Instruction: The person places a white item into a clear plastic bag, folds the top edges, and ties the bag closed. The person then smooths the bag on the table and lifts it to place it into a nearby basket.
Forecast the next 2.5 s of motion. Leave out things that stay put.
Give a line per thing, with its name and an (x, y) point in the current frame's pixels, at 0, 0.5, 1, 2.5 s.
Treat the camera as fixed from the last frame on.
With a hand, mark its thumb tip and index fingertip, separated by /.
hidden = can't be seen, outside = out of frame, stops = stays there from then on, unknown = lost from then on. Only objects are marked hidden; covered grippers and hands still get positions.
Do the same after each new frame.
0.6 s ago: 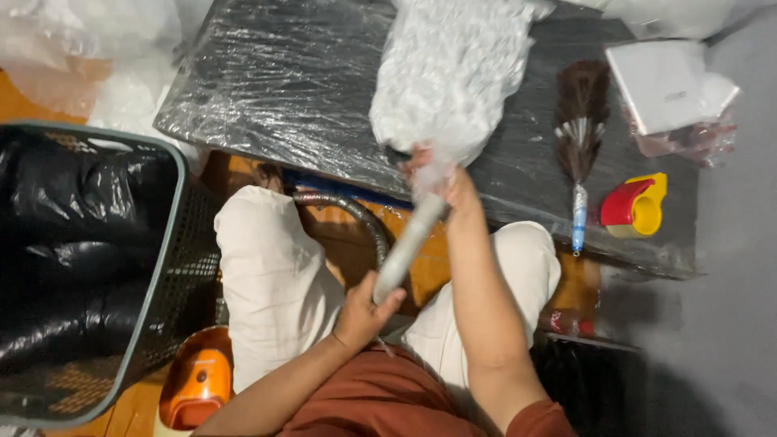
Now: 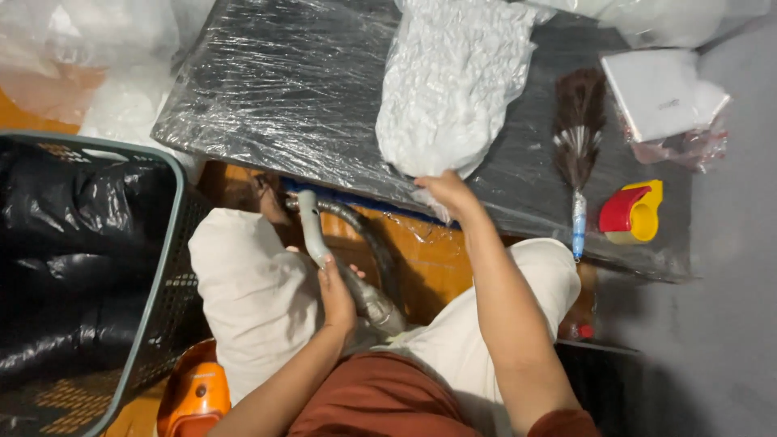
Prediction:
grey vacuum hose with nozzle: (342, 272) (379, 227) (376, 213) (457, 261)
white item in clear plastic bag: (452, 87) (445, 79) (444, 86) (421, 136)
left hand: (329, 256)/(341, 264) (350, 205)/(364, 208) (388, 206)/(404, 205) outside
right hand: (408, 177)/(429, 179) (409, 186)/(428, 188) (406, 184)/(426, 190) (444, 194)/(458, 188)

